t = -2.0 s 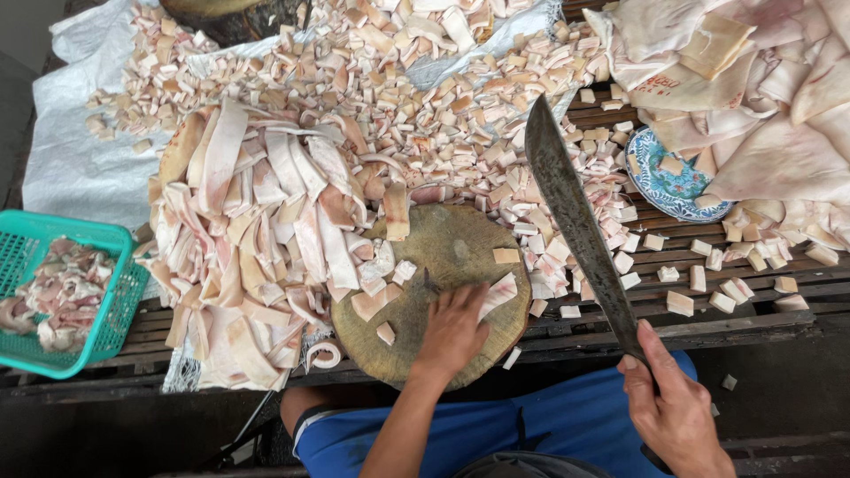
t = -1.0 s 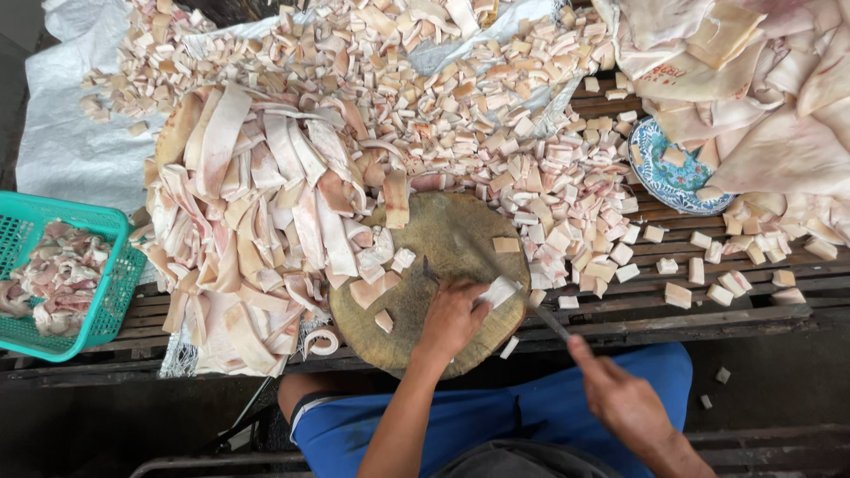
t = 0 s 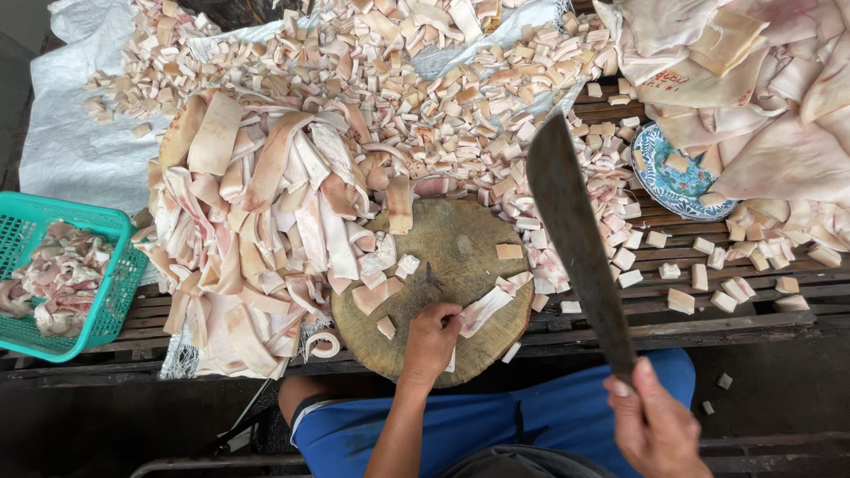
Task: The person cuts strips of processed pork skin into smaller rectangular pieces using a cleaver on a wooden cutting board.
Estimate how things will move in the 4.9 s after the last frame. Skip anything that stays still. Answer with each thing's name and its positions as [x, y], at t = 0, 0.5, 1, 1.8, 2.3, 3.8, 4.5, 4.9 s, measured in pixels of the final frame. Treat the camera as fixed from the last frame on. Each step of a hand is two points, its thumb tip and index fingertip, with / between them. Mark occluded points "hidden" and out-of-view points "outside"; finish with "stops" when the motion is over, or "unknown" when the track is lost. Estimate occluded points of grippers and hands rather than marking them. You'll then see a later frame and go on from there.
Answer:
long dark cleaver: [584, 259] [580, 259] [567, 269] [503, 321] [514, 328] [570, 270] [526, 300] [584, 278]
wide pale pork skin strip: hidden hidden hidden hidden hidden [451, 256] [492, 315] [498, 316]
left hand: [459, 317]/[457, 308] [464, 315]/[464, 308] [468, 315]/[468, 312] [467, 323]/[464, 319] [452, 353]/[440, 335] [422, 279]/[425, 263] [468, 328]/[470, 314] [484, 330]/[482, 315]
right hand: [621, 383]/[642, 350] [621, 383]/[645, 349] [617, 389]/[635, 353] [578, 405]/[556, 355] [592, 403]/[576, 356] [599, 365]/[611, 327] [594, 400]/[581, 349] [615, 382]/[639, 353]

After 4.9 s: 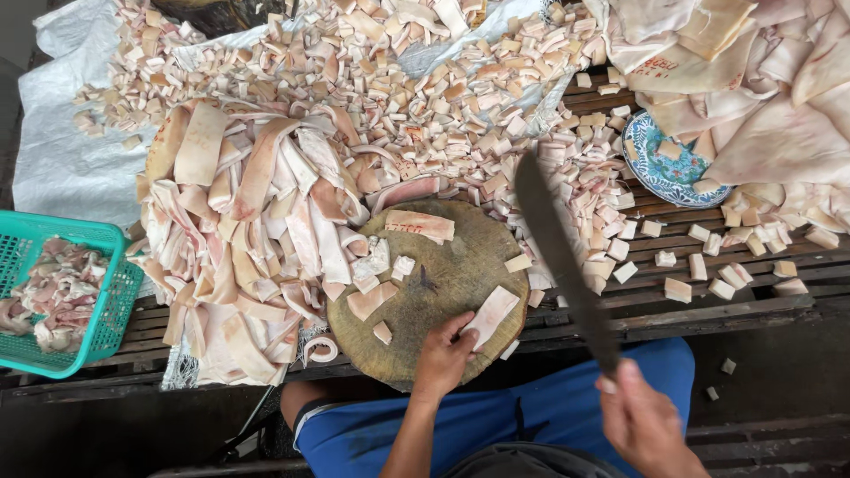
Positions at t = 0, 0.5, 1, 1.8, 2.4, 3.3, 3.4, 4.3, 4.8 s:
long dark cleaver: [568, 276] [555, 282] [551, 278] [495, 318] [556, 245] [550, 264] [549, 261] [522, 269] [507, 273]
red-stamped pork skin strip: [420, 226] [420, 226] [420, 226] [420, 226] [420, 226] [435, 247] [439, 241] [450, 322] [447, 325]
short pink pork skin strip: hidden hidden hidden hidden hidden [470, 253] [491, 296] stops
left hand: [475, 332]/[474, 317] [483, 334]/[477, 317] [478, 329]/[471, 325] [489, 374]/[467, 346] [462, 339]/[458, 325] [425, 249]/[434, 245] [422, 256]/[430, 250] [438, 337]/[438, 322] [451, 344]/[436, 319]
right hand: [604, 378]/[625, 348] [599, 382]/[618, 350] [606, 391]/[624, 358] [576, 410]/[557, 360] [601, 332]/[601, 291] [578, 347]/[585, 307] [581, 352]/[590, 309] [588, 389]/[604, 360] [580, 388]/[586, 350]

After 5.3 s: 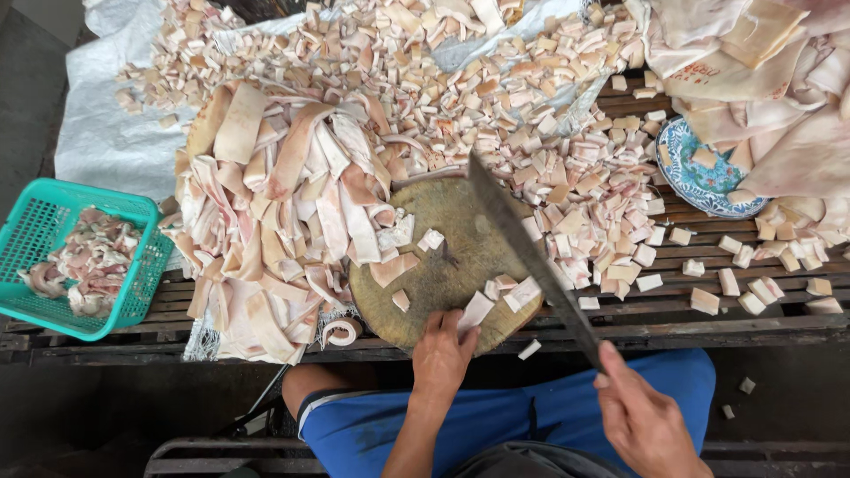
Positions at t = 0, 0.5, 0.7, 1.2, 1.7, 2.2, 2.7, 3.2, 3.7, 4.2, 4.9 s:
long dark cleaver: [538, 270] [522, 280] [516, 300] [530, 292] [577, 263] [587, 266] [526, 331] [564, 265] [538, 298] [551, 292] [525, 309]
short pink pork skin strip: [523, 293] [523, 293] [523, 293] [523, 293] [523, 293] [523, 293] [436, 286] [492, 301] [499, 305] [507, 300] [498, 306]
left hand: [477, 331]/[460, 315] [473, 329]/[459, 311] [476, 329]/[460, 312] [484, 331]/[460, 312] [528, 314]/[510, 284] [515, 303]/[509, 284] [421, 309]/[416, 292] [483, 315]/[477, 301] [483, 332]/[477, 310] [494, 324]/[488, 307] [497, 321]/[484, 305]
right hand: [605, 392]/[612, 351] [596, 392]/[598, 354] [576, 389]/[582, 360] [585, 395]/[598, 362] [611, 361]/[620, 315] [618, 363]/[626, 321] [590, 416]/[585, 365] [602, 356]/[606, 308] [595, 391]/[585, 343] [602, 386]/[609, 355] [592, 399]/[579, 348]

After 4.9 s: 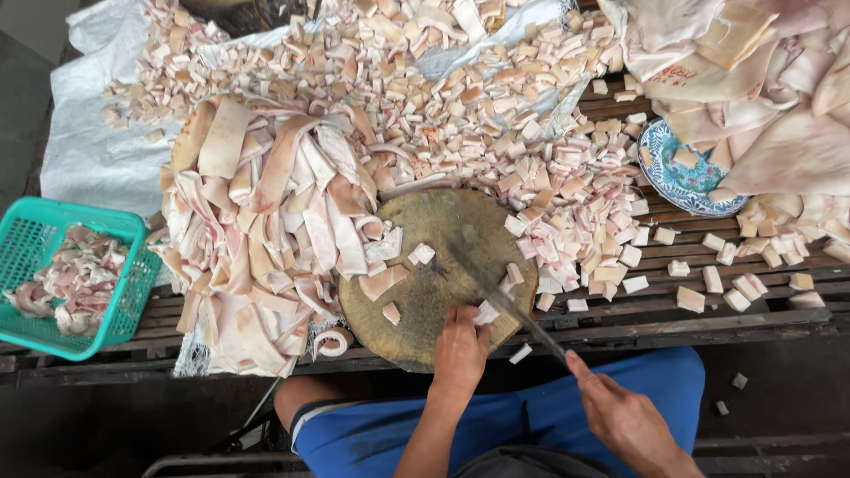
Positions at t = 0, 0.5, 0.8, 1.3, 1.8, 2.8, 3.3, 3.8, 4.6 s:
long dark cleaver: [515, 312] [506, 320] [504, 320] [537, 253] [524, 257] [523, 292] [542, 284] [619, 227] [524, 285]
bunch of pork skin strips: hidden hidden hidden [310, 145] [319, 131] [381, 277] [400, 282] stops
long white pork skin strip: hidden hidden hidden hidden hidden [414, 304] [476, 298] [488, 314] [492, 306]
left hand: [488, 324]/[474, 309] [483, 332]/[472, 316] [428, 289]/[426, 289] [352, 162]/[265, 121] [348, 146]/[314, 110] [371, 272]/[353, 258] [475, 309]/[471, 293] [487, 314]/[486, 304] [496, 312]/[486, 292]
right hand: [584, 399]/[570, 349] [574, 398]/[564, 350] [585, 406]/[576, 363] [585, 343]/[587, 306] [559, 335]/[564, 305] [564, 371]/[567, 333] [579, 371]/[588, 331] [633, 372]/[662, 342] [584, 380]/[580, 329]

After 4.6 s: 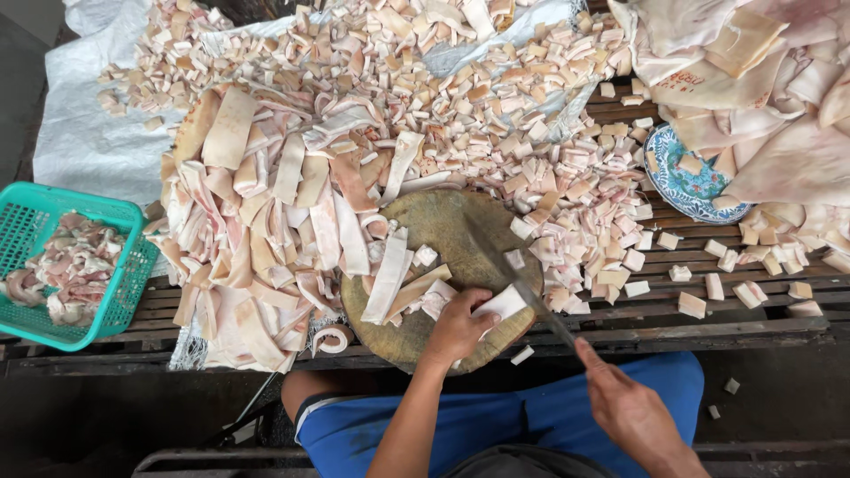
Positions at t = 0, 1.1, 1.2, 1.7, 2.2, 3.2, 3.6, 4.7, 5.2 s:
long dark cleaver: [526, 289] [568, 255] [559, 265] [528, 298] [517, 295] [527, 309] [528, 312] [538, 323] [535, 340]
long white pork skin strip: [494, 309] [515, 292] [508, 300] [504, 306] [510, 303] [517, 303] [525, 290] stops
flat white pork skin strip: [386, 279] [386, 279] [386, 279] [386, 279] [386, 279] [386, 279] [386, 279] [367, 278] [455, 305]
left hand: [498, 316]/[488, 295] [496, 315]/[486, 306] [488, 321]/[479, 313] [476, 325]/[472, 314] [479, 320]/[480, 307] [496, 322]/[482, 314] [459, 314]/[449, 309] [387, 298]/[364, 283] [458, 310]/[441, 289]
right hand: [585, 385]/[582, 334] [621, 371]/[629, 332] [611, 372]/[618, 330] [597, 395]/[583, 344] [588, 396]/[576, 343] [584, 414]/[566, 374] [606, 419]/[598, 369] [602, 428]/[598, 383] [601, 433]/[592, 385]

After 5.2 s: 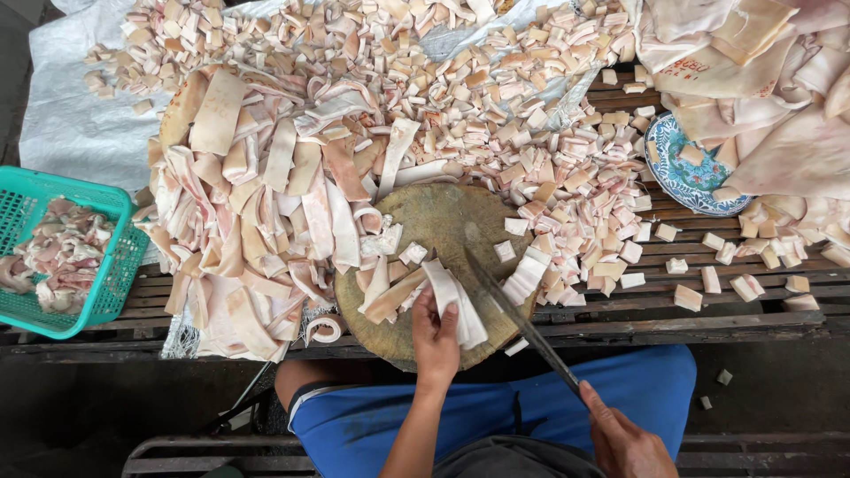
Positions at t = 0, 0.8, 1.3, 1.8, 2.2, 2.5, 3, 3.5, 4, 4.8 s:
long dark cleaver: [530, 332] [555, 300] [577, 261] [517, 302] [526, 312] [568, 246] [524, 279] [571, 258] [626, 226] [551, 270]
flat white pork skin strip: [449, 297] [445, 297] [445, 297] [451, 284] [450, 297] [458, 301] [455, 294] [499, 292] [504, 288] [506, 292]
small pinkish pork skin strip: [470, 319] [506, 294] [506, 290] [503, 296] hidden hidden hidden hidden hidden hidden
left hand: [452, 302]/[435, 281] [503, 292]/[491, 282] [491, 296]/[488, 282] [465, 303]/[440, 279] [449, 297]/[439, 294] [455, 303]/[448, 294] [455, 302]/[449, 301] [494, 291]/[495, 290] [486, 326]/[482, 289] [499, 313]/[490, 276]
right hand: [594, 425]/[586, 378] [599, 400]/[602, 356] [622, 390]/[637, 353] [584, 408]/[571, 353] [597, 409]/[589, 357] [615, 344]/[614, 299] [584, 363]/[577, 318] [603, 340]/[607, 302] [639, 355]/[673, 333] [610, 369]/[610, 327]

